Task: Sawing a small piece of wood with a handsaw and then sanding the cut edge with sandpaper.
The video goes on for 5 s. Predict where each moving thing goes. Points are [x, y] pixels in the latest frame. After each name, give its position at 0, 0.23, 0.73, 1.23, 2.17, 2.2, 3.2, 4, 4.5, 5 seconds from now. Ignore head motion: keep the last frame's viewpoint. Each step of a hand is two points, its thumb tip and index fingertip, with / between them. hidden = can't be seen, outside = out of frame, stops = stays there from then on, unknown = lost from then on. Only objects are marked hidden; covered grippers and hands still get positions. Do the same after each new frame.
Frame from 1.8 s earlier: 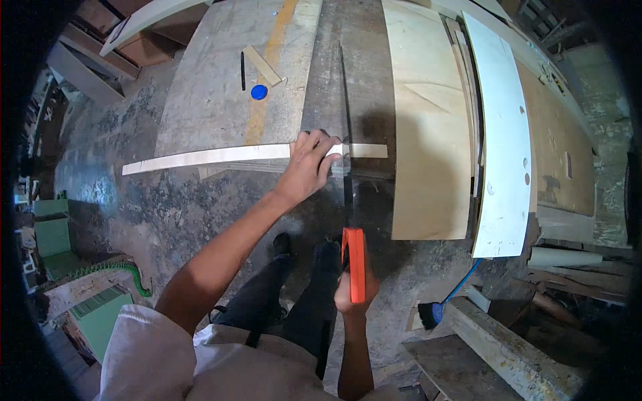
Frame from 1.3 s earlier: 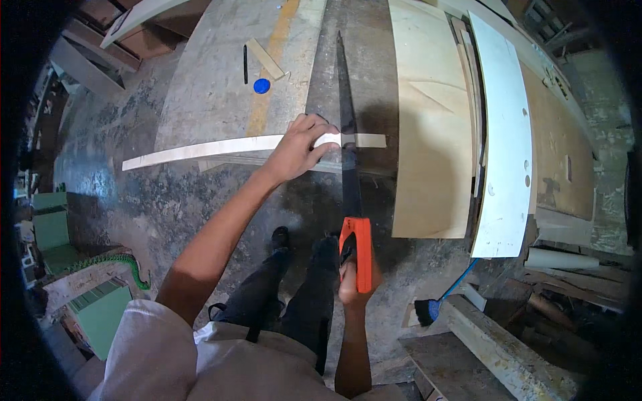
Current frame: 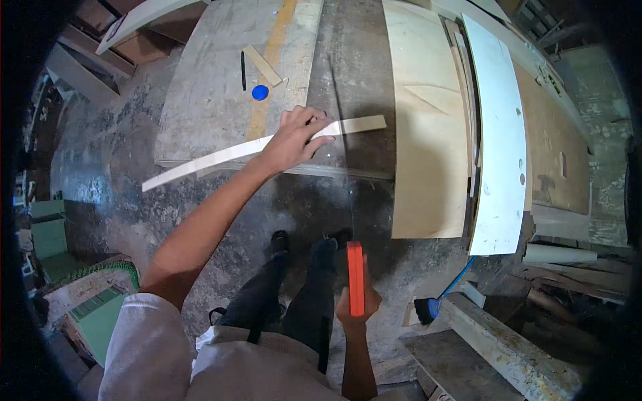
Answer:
handsaw with orange handle: [351, 206] [336, 203] [321, 204] [342, 207] [337, 197] [336, 197] [330, 205] [333, 220] [332, 208] [331, 210]
long white wood strip: [246, 148] [231, 139] [222, 128] [225, 129] [237, 133] [236, 134] [228, 129] stops
left hand: [327, 141]/[331, 121] [314, 138]/[314, 117] [301, 134]/[291, 121] [324, 122]/[299, 129] [323, 136]/[324, 125] stops
right hand: [346, 280]/[360, 259] [335, 280]/[347, 255] [317, 277]/[328, 256] [333, 279]/[351, 259] [322, 262]/[344, 240] [322, 262]/[344, 240] [321, 272]/[339, 248] [328, 284]/[343, 262] [327, 278]/[337, 259] [325, 280]/[339, 258]

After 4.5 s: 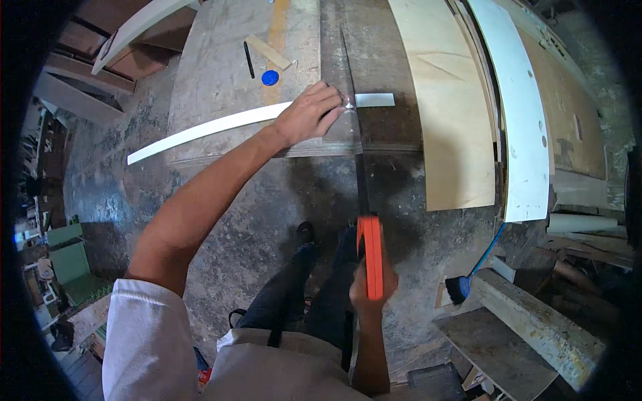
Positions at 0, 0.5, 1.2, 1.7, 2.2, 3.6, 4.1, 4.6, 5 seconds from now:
handsaw with orange handle: [362, 186] [363, 188] [362, 186] [362, 198] [364, 178] [366, 194] [363, 161] [362, 150] [364, 159]
right hand: [365, 262]/[373, 241] [363, 265]/[375, 239] [364, 261]/[374, 236] [363, 272]/[371, 251] [363, 255]/[372, 233] [365, 270]/[373, 251] [361, 245]/[378, 211] [359, 233]/[375, 201] [362, 236]/[374, 211]

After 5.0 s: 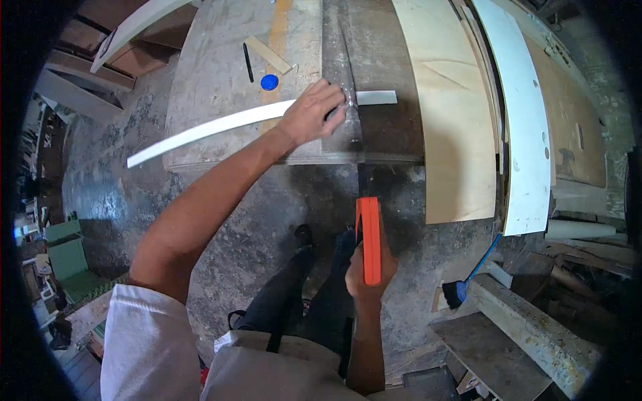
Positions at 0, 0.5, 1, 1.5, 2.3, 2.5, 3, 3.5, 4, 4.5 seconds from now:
handsaw with orange handle: [362, 170] [361, 192] [403, 180] [440, 80] [437, 56] stops
long white wood strip: [241, 118] [235, 102] [230, 106] [238, 117] [273, 104] [278, 101] stops
small white wood piece: hidden [378, 77] [378, 77] [378, 77] [378, 77] [378, 77] [378, 77] [378, 77] [384, 75] [472, 105]
left hand: [342, 112]/[339, 104] [340, 98]/[336, 91] [340, 100]/[337, 93] [360, 113]/[359, 105] [390, 107]/[395, 88] [409, 116]/[411, 98] [437, 130]/[440, 128] [403, 98]/[402, 95] [378, 82]/[378, 68] [487, 112]/[479, 109]
right hand: [358, 247]/[372, 222] [359, 271]/[366, 255] [394, 261]/[396, 248] [437, 148]/[445, 108] [433, 145]/[437, 119] [436, 150]/[437, 127] [461, 83]/[427, 68] [429, 73]/[407, 66] [461, 137]/[465, 119] [534, 148]/[535, 133]

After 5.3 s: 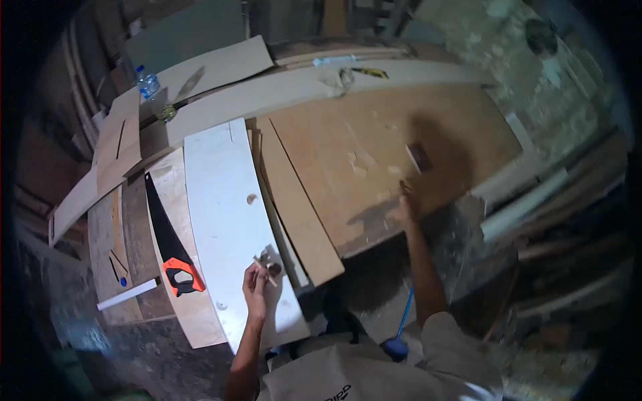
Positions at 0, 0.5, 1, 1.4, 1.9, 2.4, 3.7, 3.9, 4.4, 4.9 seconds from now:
small white wood piece: [264, 270] [267, 271] [239, 268] [241, 271] [238, 305] [223, 313] [237, 325] [236, 328] [232, 334] [234, 339]
plywood sanding block: [418, 156] [415, 160] [379, 151] [299, 254] [264, 293] [252, 306] [259, 330] [262, 323] stops
left hand: [260, 271]/[260, 265] [263, 273]/[261, 267] [242, 268]/[237, 268] [246, 277]/[245, 262] [238, 310]/[236, 298] [220, 315]/[217, 305] [235, 328]/[233, 321] [234, 329]/[231, 321] [231, 336]/[227, 328] [230, 339]/[226, 332]
right hand: [399, 185]/[400, 180] [415, 166]/[409, 152] [381, 153]/[373, 150] [290, 263]/[294, 247] [264, 303]/[260, 284] [253, 309]/[245, 287] [259, 325]/[250, 307] [261, 320]/[254, 300] [259, 322]/[250, 304] [261, 326]/[253, 308]

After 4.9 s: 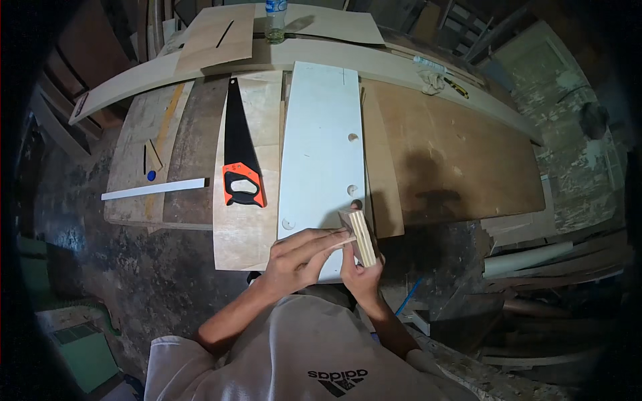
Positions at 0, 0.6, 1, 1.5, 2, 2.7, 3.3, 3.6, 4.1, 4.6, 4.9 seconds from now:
small white wood piece: [338, 244] [328, 240] [315, 222] [342, 234] [354, 240] [342, 235] [329, 240] [316, 247] [316, 251] [323, 242] [342, 245]
plywood sanding block: [359, 238] [358, 243] [360, 231] [358, 226] [369, 235] [356, 221] [355, 222] [350, 242] [349, 242] [355, 234] [363, 230]
left hand: [330, 244]/[343, 230] [328, 247]/[338, 232] [313, 221]/[319, 210] [339, 246]/[340, 221] [352, 257]/[354, 230] [340, 254]/[345, 231] [321, 248]/[332, 226] [319, 252]/[331, 232] [322, 257]/[332, 235] [327, 251]/[330, 229] [341, 255]/[347, 234]
right hand: [347, 246]/[352, 223] [346, 241]/[352, 219] [345, 238]/[350, 229] [341, 246]/[364, 211] [367, 267]/[389, 209] [351, 249]/[365, 198] [376, 227]/[360, 198] [356, 255]/[346, 209] [354, 254]/[345, 210] [369, 246]/[357, 219] [355, 255]/[380, 204]

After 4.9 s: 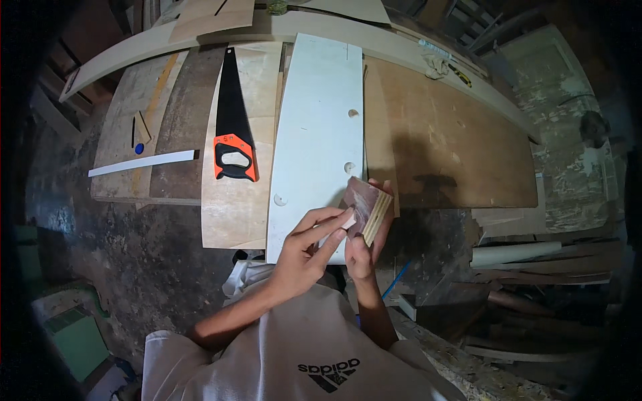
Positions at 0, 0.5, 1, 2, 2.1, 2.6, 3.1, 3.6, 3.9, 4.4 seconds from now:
small white wood piece: [341, 226] [338, 237] [335, 233] [320, 232] [329, 234] [321, 233] [320, 237] [326, 239] [327, 235] [323, 233]
plywood sanding block: [365, 211] [367, 220] [366, 209] [347, 222] [358, 219] [354, 220] [351, 219] [356, 218] [358, 213] [353, 218]
left hand: [339, 237]/[348, 215] [340, 242]/[351, 219] [338, 239]/[348, 214] [321, 236]/[337, 219] [324, 237]/[340, 221] [321, 239]/[339, 222] [322, 241]/[340, 226] [327, 242]/[345, 228] [329, 238]/[347, 224] [322, 238]/[338, 222]
right hand: [356, 238]/[383, 185] [346, 251]/[384, 190] [340, 234]/[384, 182] [339, 248]/[348, 182] [343, 247]/[350, 181] [342, 243]/[351, 182] [342, 246]/[349, 186] [349, 250]/[356, 189] [348, 242]/[357, 182] [347, 242]/[358, 189]

